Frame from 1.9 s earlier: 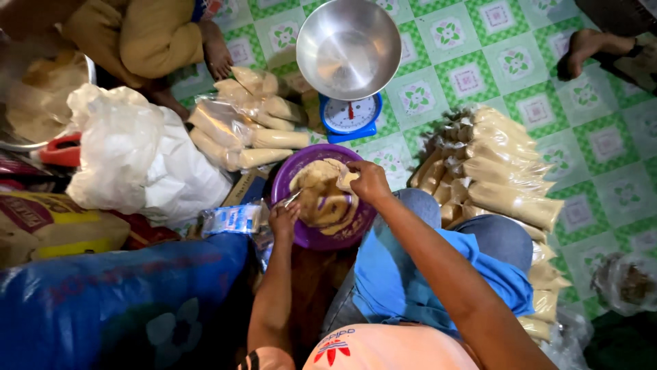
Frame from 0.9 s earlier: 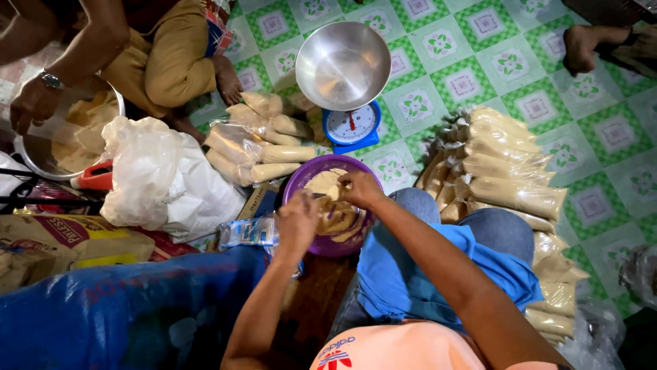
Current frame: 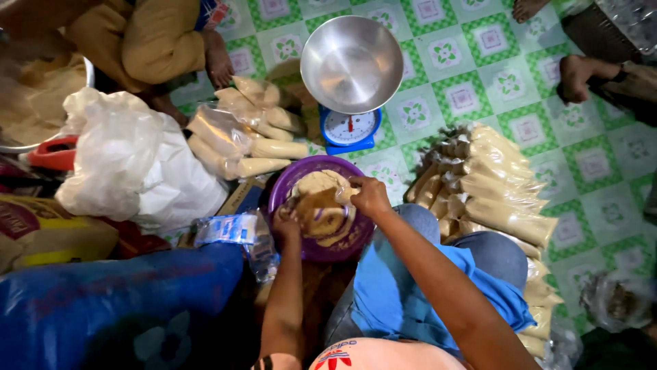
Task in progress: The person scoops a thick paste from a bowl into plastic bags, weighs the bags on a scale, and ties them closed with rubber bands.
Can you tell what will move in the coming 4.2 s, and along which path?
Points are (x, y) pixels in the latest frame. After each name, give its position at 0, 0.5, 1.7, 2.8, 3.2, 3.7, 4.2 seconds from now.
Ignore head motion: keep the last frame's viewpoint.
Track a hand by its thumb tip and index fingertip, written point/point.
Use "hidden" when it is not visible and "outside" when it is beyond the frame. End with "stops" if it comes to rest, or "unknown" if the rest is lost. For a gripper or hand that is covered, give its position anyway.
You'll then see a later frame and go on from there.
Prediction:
metal spoon: (295, 209) (301, 203) (341, 206) (303, 200) (283, 196) (342, 199) (300, 226)
left hand: (288, 206)/(285, 199) (282, 199)/(289, 197) (326, 213)/(324, 206) (295, 200)/(293, 198) (254, 198)/(261, 195) (329, 204)/(332, 196) (287, 214)/(286, 222)

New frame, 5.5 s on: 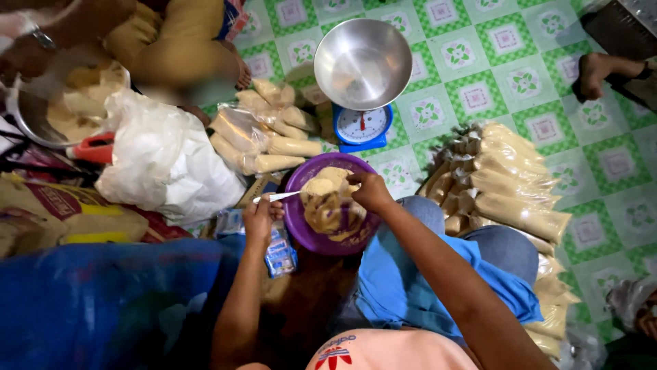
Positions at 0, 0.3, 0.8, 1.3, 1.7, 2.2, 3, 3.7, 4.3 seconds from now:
metal spoon: (288, 194) (306, 192) (315, 189) (309, 197) (321, 199) (308, 209) (337, 193) (311, 197) (326, 208)
clear plastic bag of tan filling: (347, 195) (348, 197) (348, 194) (353, 184) (355, 179) (352, 188) (348, 201) (351, 175) (349, 174)
left hand: (265, 195)/(273, 198) (289, 194)/(298, 193) (305, 198)/(304, 192) (308, 194)/(296, 183) (316, 190)/(321, 189) (290, 208)/(292, 206) (338, 200)/(334, 199) (298, 198)/(296, 193) (317, 200)/(326, 206)
right hand: (355, 194)/(348, 180) (353, 197)/(346, 182) (358, 189)/(352, 174) (365, 180)/(363, 165) (362, 176)/(362, 160) (361, 180)/(356, 166) (348, 192)/(342, 173) (362, 168)/(365, 149) (358, 163)/(364, 146)

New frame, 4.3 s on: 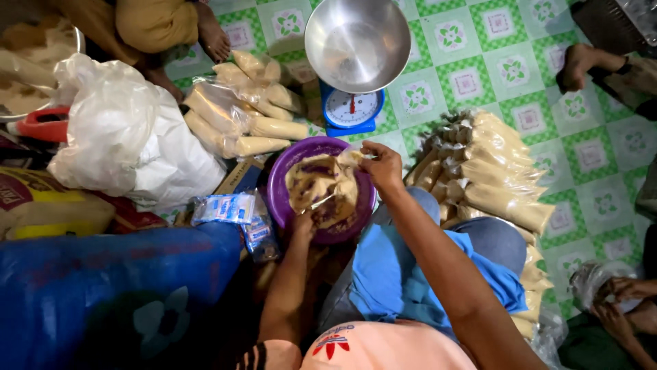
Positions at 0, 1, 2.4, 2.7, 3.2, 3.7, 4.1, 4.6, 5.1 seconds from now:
metal spoon: (318, 203) (332, 188) (286, 207) (286, 208) (285, 206) (284, 206) (285, 205) (313, 198) (313, 198)
clear plastic bag of tan filling: (348, 172) (342, 193) (341, 186) stops
left hand: (309, 195)/(318, 201) (333, 203)/(324, 198) (270, 205)/(273, 208) (271, 207)/(274, 209) (270, 206)/(271, 207) (269, 206)/(271, 205) (270, 205)/(270, 204) (268, 207)/(267, 205) (273, 205)/(270, 198)
right hand: (358, 161)/(365, 142) (341, 187)/(337, 171) (348, 180)/(344, 160) stops

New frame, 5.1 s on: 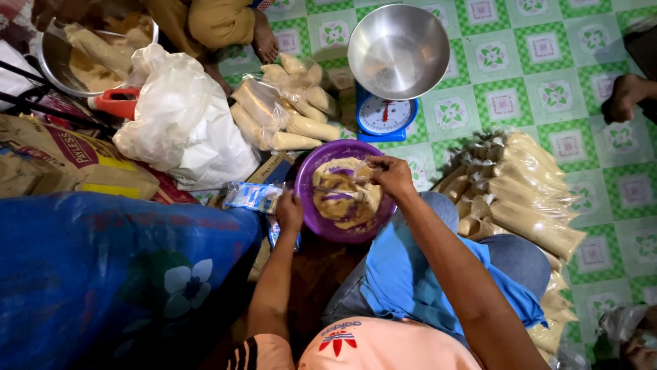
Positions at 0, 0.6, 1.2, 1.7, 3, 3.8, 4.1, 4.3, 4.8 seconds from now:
clear plastic bag of tan filling: (365, 183) (360, 182) (352, 102) (395, 69) (417, 66) (398, 269) (390, 311) (389, 278) (374, 321)
left hand: (297, 197)/(295, 190) (346, 175)/(353, 168) (324, 92)/(331, 89) (367, 78)/(369, 70) (418, 54)/(413, 67) (411, 206)/(423, 213) (439, 237)/(432, 239) (418, 243)/(427, 206) (393, 296)/(407, 289)
right hand: (372, 176)/(370, 159) (388, 158)/(401, 143) (401, 156)/(419, 144) (399, 156)/(416, 142) (393, 163)/(411, 143) (404, 242)/(386, 220) (403, 277)/(380, 282) (403, 243)/(382, 241) (383, 283)/(362, 279)

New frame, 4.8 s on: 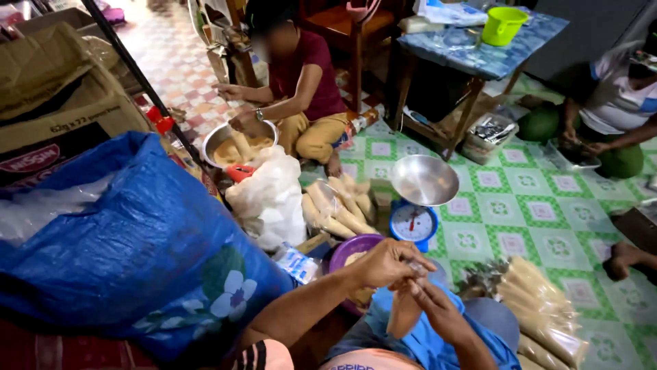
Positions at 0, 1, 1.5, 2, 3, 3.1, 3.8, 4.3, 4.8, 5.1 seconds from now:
clear plastic bag of tan filling: (404, 308) (424, 319) (432, 325) (421, 288) (363, 281) (346, 264) (407, 280) (399, 304) stops
left hand: (422, 271)/(431, 269) (414, 284)/(419, 300) (424, 285)/(445, 277) (404, 277)/(411, 270) (387, 214)/(391, 206) (395, 219)/(400, 229) (418, 255)/(426, 255) (399, 290)/(400, 288) (402, 285)/(398, 273) (410, 287)/(405, 284)
right hand: (413, 286)/(396, 289) (428, 292)/(416, 296) (436, 289)/(429, 305) (424, 285)/(423, 271) (390, 217)/(381, 212) (390, 215)/(386, 208) (428, 256)/(425, 257) (411, 308)/(399, 293) (412, 296)/(405, 286) (415, 297)/(412, 287)

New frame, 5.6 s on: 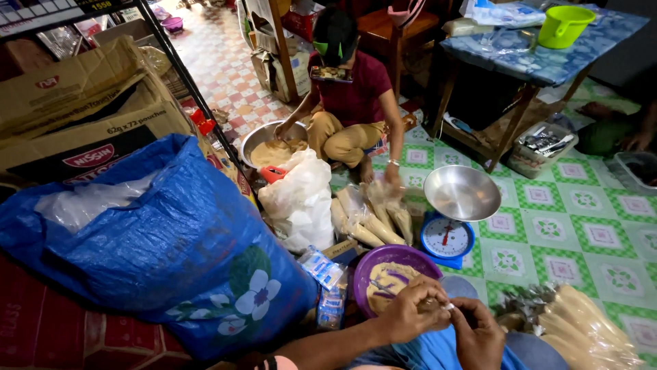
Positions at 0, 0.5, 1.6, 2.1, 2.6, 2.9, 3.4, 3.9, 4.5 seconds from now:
clear plastic bag of tan filling: (435, 311) (441, 318) (437, 319) (448, 315) (443, 320) (446, 335) (437, 318) (431, 307) (460, 324)
left hand: (444, 317)/(443, 304) (448, 321)/(445, 313) (441, 313)/(441, 312) (450, 312)/(436, 320) (445, 328)/(441, 324) (447, 332)/(453, 325) (433, 286)/(439, 297) (409, 244)/(416, 247) (449, 301)/(438, 283)
right hand: (451, 311)/(452, 306) (451, 322)/(454, 323) (449, 316)/(446, 313) (454, 311)/(455, 307) (450, 312)/(452, 310) (449, 317)/(452, 317) (458, 342)/(456, 295) (442, 348)/(436, 327) (475, 344)/(487, 339)

